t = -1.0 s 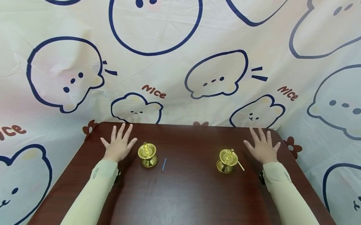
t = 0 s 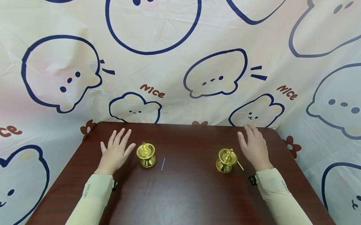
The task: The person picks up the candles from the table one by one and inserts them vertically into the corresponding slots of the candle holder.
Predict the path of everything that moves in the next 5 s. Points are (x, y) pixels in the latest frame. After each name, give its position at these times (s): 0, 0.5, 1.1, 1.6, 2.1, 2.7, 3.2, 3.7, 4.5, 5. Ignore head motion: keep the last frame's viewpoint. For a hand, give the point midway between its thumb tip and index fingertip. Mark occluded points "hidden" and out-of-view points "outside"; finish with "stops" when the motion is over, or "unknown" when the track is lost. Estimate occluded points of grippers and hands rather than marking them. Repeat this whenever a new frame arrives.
left hand: (129, 137) (132, 142) (136, 147) (140, 151) stops
right hand: (238, 129) (227, 132) (211, 141) (198, 147) (190, 152) (179, 156) (174, 158) (169, 159) (163, 161) (161, 161)

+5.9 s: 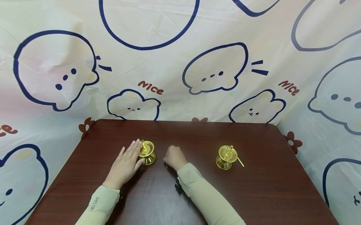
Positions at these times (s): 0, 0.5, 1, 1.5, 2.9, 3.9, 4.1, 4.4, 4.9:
thin blue candle: (165, 164) hidden hidden hidden (166, 157) (163, 151) (162, 150) (161, 147) (159, 143)
right hand: (164, 160) (164, 157) (164, 158) (163, 156) (161, 152) (159, 146) (158, 145) (157, 142) (155, 139)

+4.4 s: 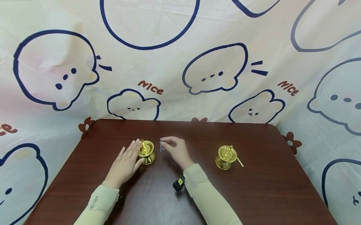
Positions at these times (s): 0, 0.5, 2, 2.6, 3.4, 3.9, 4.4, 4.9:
thin blue candle: (161, 146) (159, 142) (152, 136) (147, 134) (143, 135) (142, 136) stops
right hand: (156, 142) (155, 138) (147, 132) (143, 129) (138, 131) (137, 132) (137, 134) (137, 135)

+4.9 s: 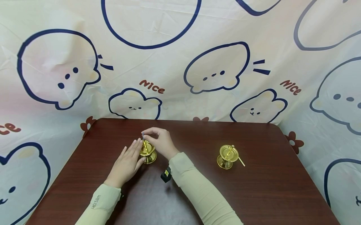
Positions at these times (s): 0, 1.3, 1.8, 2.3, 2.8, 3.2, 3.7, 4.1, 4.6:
right hand: (139, 135) (139, 136) (140, 136) (143, 136) (152, 138) (160, 141) (169, 144) (178, 148) (188, 150)

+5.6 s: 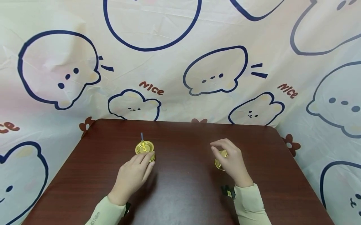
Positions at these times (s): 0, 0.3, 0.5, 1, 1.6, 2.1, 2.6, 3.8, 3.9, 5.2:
left hand: (150, 157) (161, 157) (169, 155) (185, 156) (200, 157) (208, 160) (211, 161) (216, 163) (217, 163) unknown
right hand: (208, 147) (216, 144) (222, 143) (233, 141) (236, 143) (236, 147) (234, 155) (235, 161) stops

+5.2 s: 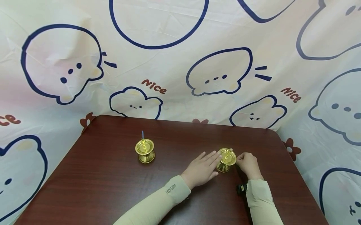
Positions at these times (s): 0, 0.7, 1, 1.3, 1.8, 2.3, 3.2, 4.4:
thin pale yellow candle: hidden (239, 163) (239, 161) (239, 159) (239, 155) (239, 152) (240, 148) (239, 143)
right hand: (236, 163) (235, 159) (236, 158) (236, 156) (237, 151) (237, 149) (238, 145) (238, 140)

